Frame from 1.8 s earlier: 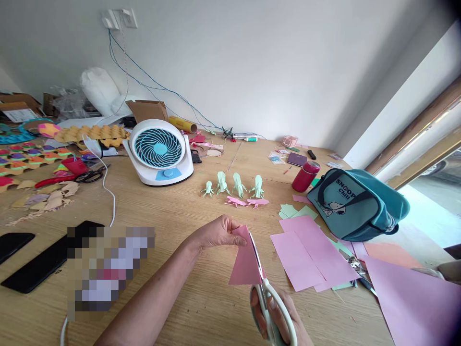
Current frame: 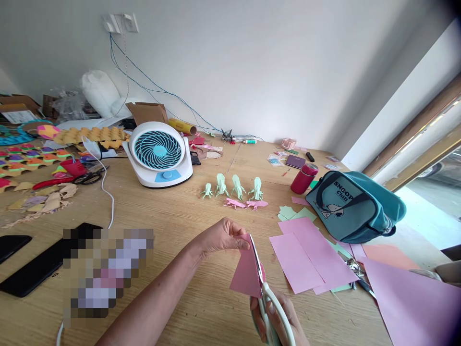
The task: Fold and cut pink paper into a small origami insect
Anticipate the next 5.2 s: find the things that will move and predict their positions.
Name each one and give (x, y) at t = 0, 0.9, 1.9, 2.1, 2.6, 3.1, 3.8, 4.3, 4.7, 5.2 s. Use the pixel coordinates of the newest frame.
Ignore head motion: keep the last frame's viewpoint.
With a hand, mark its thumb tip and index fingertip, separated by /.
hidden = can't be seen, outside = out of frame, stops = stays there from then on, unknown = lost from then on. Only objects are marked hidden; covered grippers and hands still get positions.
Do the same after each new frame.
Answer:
white-handled scissors: (264, 292) hidden (281, 260) (274, 263) (270, 271) (279, 278) stops
folded pink paper triangle: (246, 271) (246, 270) (243, 238) (244, 238) (248, 245) (249, 259) (250, 273) (249, 281) (246, 269) (246, 265)
narrow pink paper strip: hidden hidden hidden hidden hidden (264, 250) (268, 250) (293, 243) (339, 234) hidden
left hand: (253, 251)/(244, 250) (254, 252)/(244, 251) (241, 216)/(236, 221) (242, 216)/(239, 220) (248, 221)/(244, 227) (258, 236)/(256, 234) (261, 244)/(257, 244) (257, 255)/(250, 255) (241, 243)/(236, 245) unknown

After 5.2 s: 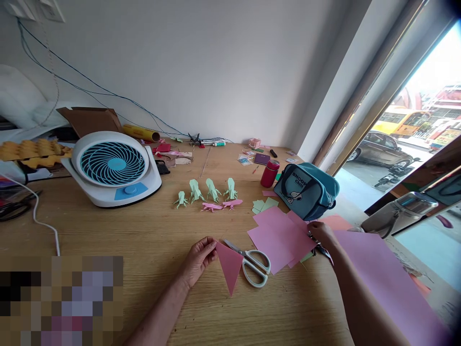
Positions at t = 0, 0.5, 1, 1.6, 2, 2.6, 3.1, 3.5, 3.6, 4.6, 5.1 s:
white-handled scissors: (249, 261) (249, 261) (249, 261) (249, 261) (249, 261) (249, 261) (249, 261) (249, 261) (249, 261) (249, 250) (242, 249)
folded pink paper triangle: (229, 263) (228, 259) (234, 252) (230, 247) (228, 246) (228, 249) (231, 270) (231, 269) (233, 269) (223, 268) (222, 262)

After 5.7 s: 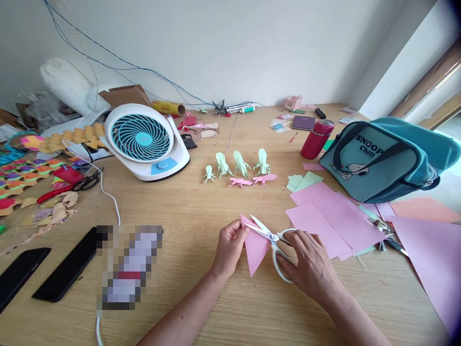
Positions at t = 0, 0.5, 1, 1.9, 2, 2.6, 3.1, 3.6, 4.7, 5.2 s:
white-handled scissors: (277, 242) (278, 241) (279, 241) (279, 242) (280, 242) (282, 241) (299, 225) (364, 251) (387, 267) (387, 267)
folded pink paper triangle: (254, 247) (257, 250) (256, 248) (256, 246) (256, 246) (256, 244) (252, 239) (239, 237) (231, 241) (233, 243)
left hand: (250, 227)/(254, 233) (253, 228)/(254, 238) (251, 224)/(255, 230) (255, 227)/(258, 227) (255, 228)/(258, 227) (254, 228)/(257, 228) (249, 224)/(250, 222) (238, 222)/(241, 214) (223, 210)/(233, 218) (219, 210)/(233, 218)
right hand: (279, 251)/(282, 242) (279, 249)/(283, 243) (280, 248)/(285, 244) (281, 248)/(286, 244) (281, 248)/(287, 245) (283, 247)/(287, 245) (297, 232)/(301, 228) (362, 254)/(365, 248) (251, 259)/(247, 250) (254, 256)/(253, 253)

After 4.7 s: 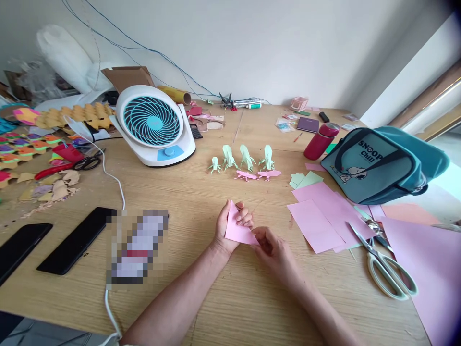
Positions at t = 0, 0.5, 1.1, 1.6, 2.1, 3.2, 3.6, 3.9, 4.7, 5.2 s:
folded pink paper triangle: (238, 228) (239, 230) (241, 231) (245, 233) (254, 225) (274, 226) (273, 225) (274, 227) (273, 222) (272, 218)
left hand: (231, 200)/(241, 206) (227, 199)/(241, 207) (229, 199)/(241, 208) (232, 200)/(243, 209) (247, 206)/(247, 198) (272, 237)/(274, 225) (272, 238)/(274, 227) (274, 241)/(275, 227) (270, 233)/(271, 225) (269, 230)/(270, 224)
right hand: (256, 246)/(252, 237) (260, 242)/(258, 240) (264, 235)/(261, 234) (260, 239)/(259, 232) (274, 229)/(271, 230) (289, 223)/(284, 221) (287, 225)/(282, 221) (285, 225)/(280, 221) (279, 233)/(275, 224) (277, 235)/(273, 221)

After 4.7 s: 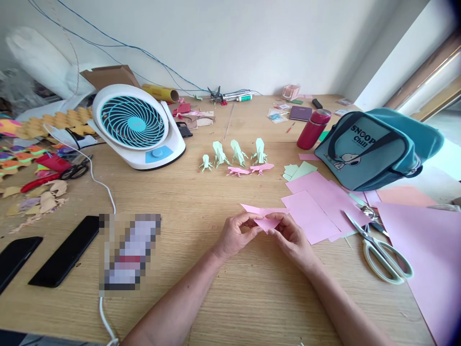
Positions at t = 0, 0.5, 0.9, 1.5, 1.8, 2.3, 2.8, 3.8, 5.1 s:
left hand: (263, 228)/(263, 220) (261, 226)/(262, 219) (258, 221)/(261, 219) (259, 221)/(261, 220) (259, 221)/(261, 220) (260, 225)/(263, 222) (263, 232)/(268, 228) (261, 224)/(255, 220) (260, 227)/(255, 222)
right hand: (271, 228)/(267, 219) (268, 230)/(265, 217) (268, 232)/(265, 215) (270, 231)/(265, 216) (270, 230)/(266, 216) (270, 230)/(267, 215) (275, 223)/(273, 213) (273, 226)/(272, 223) (271, 231)/(270, 233)

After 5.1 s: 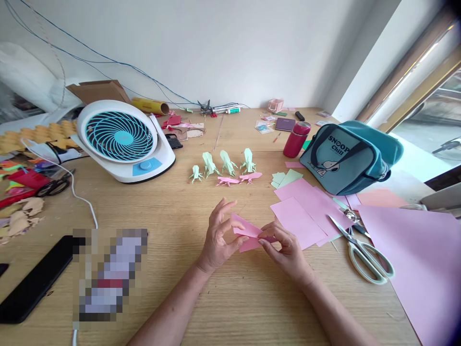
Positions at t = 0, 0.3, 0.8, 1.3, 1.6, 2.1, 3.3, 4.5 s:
folded pink paper triangle: (249, 235) (251, 242) (253, 245) (251, 245) (251, 245) (251, 240) (251, 244) (247, 250)
left hand: (249, 237)/(244, 232) (250, 243)/(249, 245) (251, 243)/(252, 246) (249, 239)/(249, 243) (249, 237)/(249, 241) (247, 233)/(245, 239) (250, 239)/(248, 244) (271, 265)/(274, 266)
right hand: (260, 240)/(259, 242) (259, 245)/(256, 246) (259, 243)/(258, 243) (264, 237)/(266, 241) (265, 236)/(267, 240) (266, 234)/(269, 237) (270, 238)/(269, 244) (278, 267)/(277, 272)

